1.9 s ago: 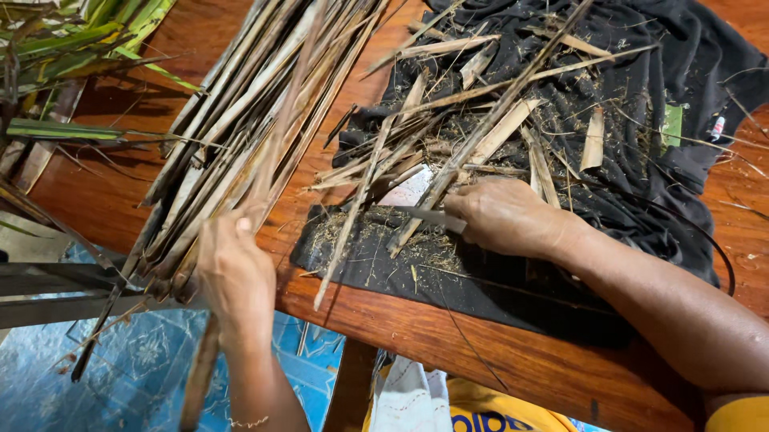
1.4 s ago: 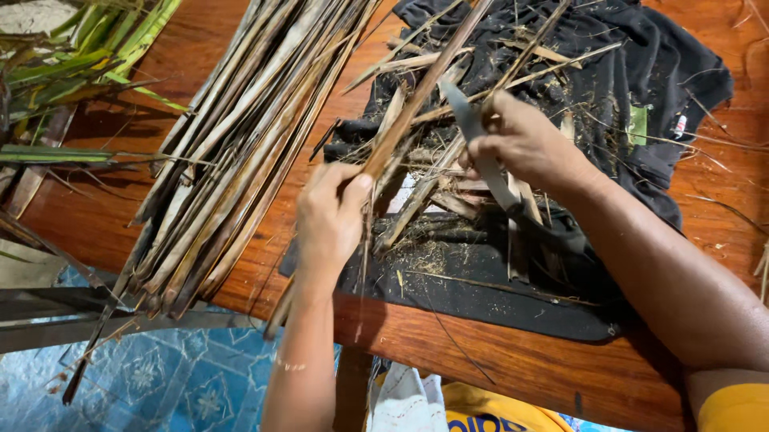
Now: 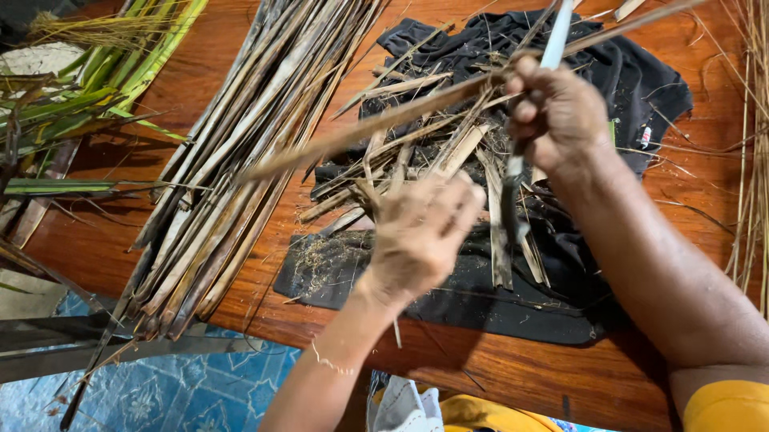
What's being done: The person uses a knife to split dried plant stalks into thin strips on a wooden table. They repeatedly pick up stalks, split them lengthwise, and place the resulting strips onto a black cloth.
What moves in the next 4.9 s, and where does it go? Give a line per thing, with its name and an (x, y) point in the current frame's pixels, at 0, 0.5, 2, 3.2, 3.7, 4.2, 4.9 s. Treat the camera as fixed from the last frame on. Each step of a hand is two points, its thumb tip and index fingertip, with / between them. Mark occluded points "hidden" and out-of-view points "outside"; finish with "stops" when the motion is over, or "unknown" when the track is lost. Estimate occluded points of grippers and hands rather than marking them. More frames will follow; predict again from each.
knife with dark handle: (529, 120) (536, 117) (442, 220) (469, 179) (469, 180) (623, 133) (547, 152)
long dried palm stalk: (481, 84) (468, 100) (441, 136) (430, 150) (409, 185) (377, 163) (405, 129)
left hand: (478, 203)/(476, 187) (399, 164)/(386, 135) (387, 218)/(404, 208) (274, 232)/(210, 202) (370, 236)/(369, 231) (184, 279)/(185, 279) (374, 152)/(373, 153)
right hand: (521, 63)/(522, 61) (517, 70)/(524, 70) (431, 215)/(396, 190) (455, 138)/(452, 129) (458, 150)/(448, 139) (641, 66)/(656, 63) (554, 76)/(543, 56)

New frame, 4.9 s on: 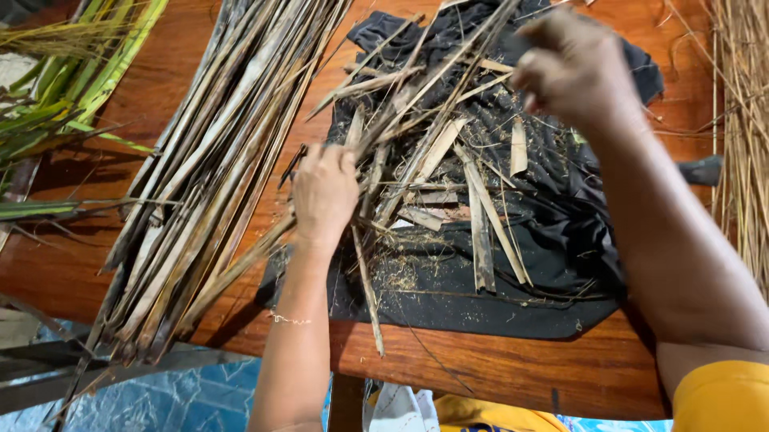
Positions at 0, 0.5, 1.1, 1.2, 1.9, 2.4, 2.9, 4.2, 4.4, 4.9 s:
knife with dark handle: (524, 145) (456, 167) (537, 122) (537, 130) (456, 178) (441, 181) hidden (441, 199) stops
long dried palm stalk: (379, 130) (393, 138) (427, 112) (429, 118) (391, 143) (406, 157) (411, 150) (402, 177) (418, 158) (402, 174)
left hand: (348, 154)/(348, 155) (367, 168)/(372, 166) (383, 179)/(376, 145) (384, 180)/(371, 153) (358, 175)/(372, 184) (387, 184)/(397, 194) (389, 193)/(403, 204) (386, 190)/(385, 210) (396, 201)/(392, 217) (395, 182)/(411, 197)
right hand: (526, 68)/(514, 47) (434, 155)/(412, 139) (520, 57)/(505, 62) (512, 59)/(502, 62) (424, 156)/(403, 144) (416, 162)/(397, 157) (453, 124)/(428, 114) (414, 180)/(394, 174) (457, 120)/(443, 113) (414, 186)/(390, 171)

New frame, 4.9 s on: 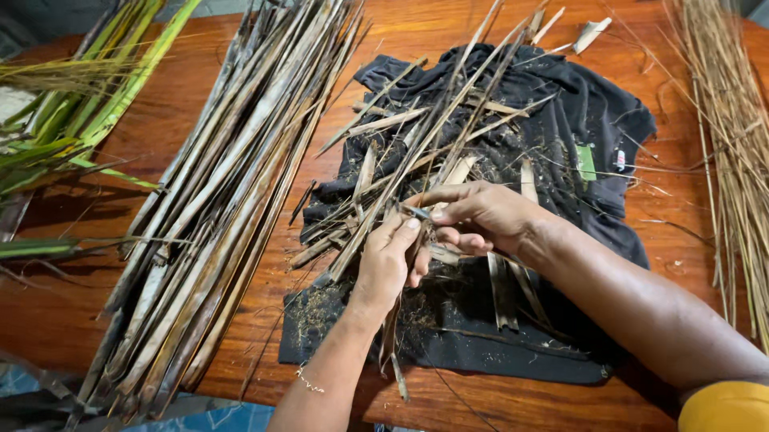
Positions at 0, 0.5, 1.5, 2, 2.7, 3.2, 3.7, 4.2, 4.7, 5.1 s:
knife with dark handle: (457, 230) (564, 196) (469, 224) (556, 178) (466, 226) (578, 175) (583, 175) (477, 230) (453, 242) (445, 258)
long dried palm stalk: (423, 210) (448, 183) (429, 202) (448, 188) (429, 207) (455, 201) (438, 221) (402, 245) (391, 245) (388, 243)
left hand: (417, 218)/(433, 232) (431, 230)/(441, 250) (424, 228)/(431, 242) (431, 230)/(435, 245) (413, 225)/(426, 241) (427, 237)/(434, 256) (402, 265)/(410, 288) (386, 277)/(392, 270) (376, 256)/(381, 250) (381, 253)/(385, 247)
right hand: (435, 221)/(410, 206) (518, 115)/(489, 106) (450, 203)/(428, 204) (520, 114)/(512, 115) (445, 202)/(426, 198) (538, 109)/(515, 97) (544, 110)/(537, 110) (436, 198)/(426, 196) (424, 222)/(402, 215) (416, 243)/(391, 238)

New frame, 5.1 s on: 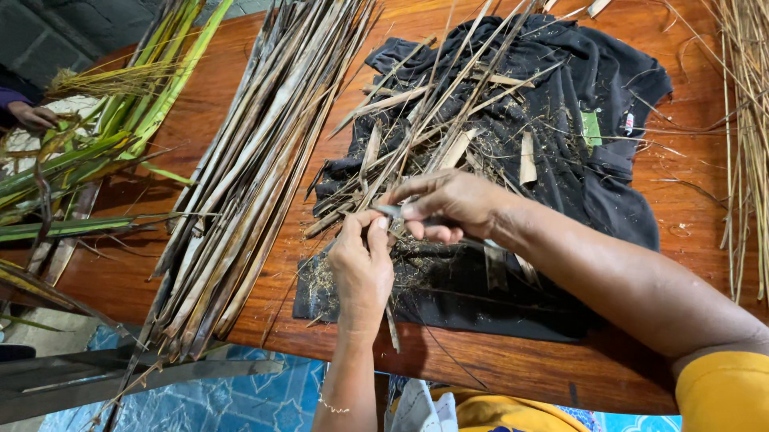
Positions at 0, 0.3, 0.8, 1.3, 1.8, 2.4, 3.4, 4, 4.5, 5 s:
knife with dark handle: (435, 223) (439, 222) (467, 184) (440, 232) (520, 141) (452, 202) (455, 192) (559, 151) (582, 135) (643, 122)
long dried palm stalk: (382, 210) (382, 212) (385, 236) (384, 230) (384, 267) (376, 233) (396, 230) (381, 292) (272, 295) (232, 287)
left hand: (375, 219)/(380, 215) (374, 226)/(377, 222) (371, 262)/(376, 259) (380, 235)/(380, 242) (373, 284)/(373, 282) (362, 241)/(370, 242) (388, 238)/(397, 240) (370, 301)/(372, 300) (250, 300)/(250, 303) (211, 288)/(217, 289)
right hand: (406, 209)/(385, 206) (409, 202)/(385, 195) (436, 166)/(422, 153) (409, 219)/(389, 215) (493, 110)/(479, 96) (431, 193)/(410, 183) (430, 168)/(412, 159) (525, 83)/(514, 67) (574, 51)/(566, 36) (645, 17)/(657, 20)

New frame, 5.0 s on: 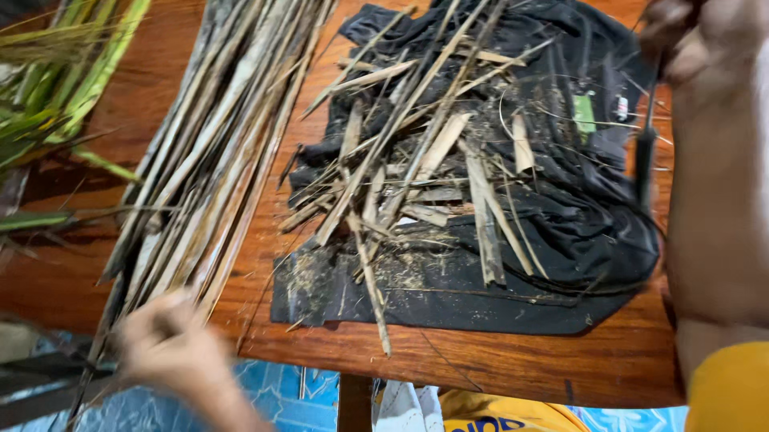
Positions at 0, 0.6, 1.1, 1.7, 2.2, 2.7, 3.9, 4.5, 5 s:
knife with dark handle: (650, 108) (431, 210) (451, 191) (478, 148) (464, 165) (433, 209) (519, 134) (575, 124) (465, 189)
long dried palm stalk: (198, 300) (357, 209) (371, 219) (374, 247) (400, 197) (374, 201) (414, 240) (383, 261) (376, 255)
left hand: (174, 295)/(181, 295) (347, 212)/(348, 210) (367, 220)/(368, 221) (367, 253)/(367, 258) (391, 210)/(399, 201) (367, 202)/(379, 197) (404, 266)/(414, 265) (372, 283)/(382, 281) (366, 269)/(378, 264)
right hand: outside (395, 202)/(368, 184) (413, 166)/(390, 151) (447, 115)/(426, 112) (430, 139)/(411, 127) (402, 200)/(374, 183) (492, 75)/(470, 53) (546, 42)/(535, 13) (423, 167)/(412, 175)

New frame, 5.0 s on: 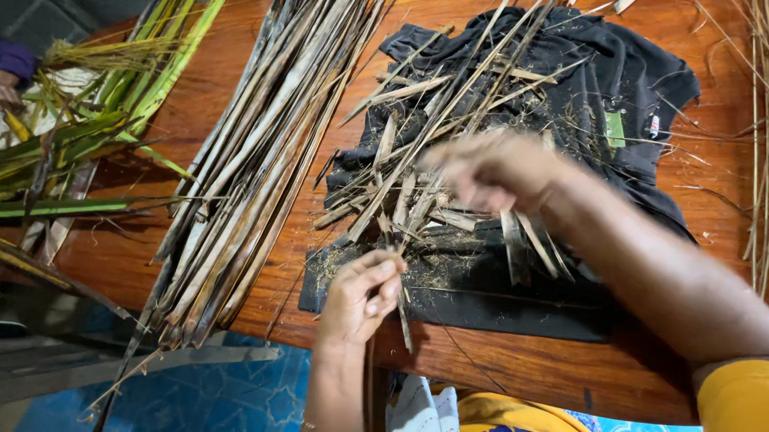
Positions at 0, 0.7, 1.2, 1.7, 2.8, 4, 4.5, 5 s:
knife with dark handle: (487, 192) (491, 187) (547, 137) (589, 159) (466, 212) (538, 151) (560, 114) (477, 185)
long dried palm stalk: (400, 252) (413, 243) (315, 202) (364, 145) (472, 109) (466, 150) (417, 122) (452, 95)
left hand: (389, 266)/(401, 262) (406, 263)/(419, 256) (283, 219)/(296, 216) (280, 182)/(266, 188) (445, 240)/(449, 239) (400, 249)/(409, 245) (378, 196)/(389, 189) (418, 162)/(423, 156)
right hand: (448, 171)/(438, 178) (458, 154)/(440, 157) (525, 79)/(506, 78) (554, 54)/(539, 55) (434, 178)/(429, 173) (514, 123)/(500, 108) (527, 87)/(517, 66) (446, 167)/(427, 146)

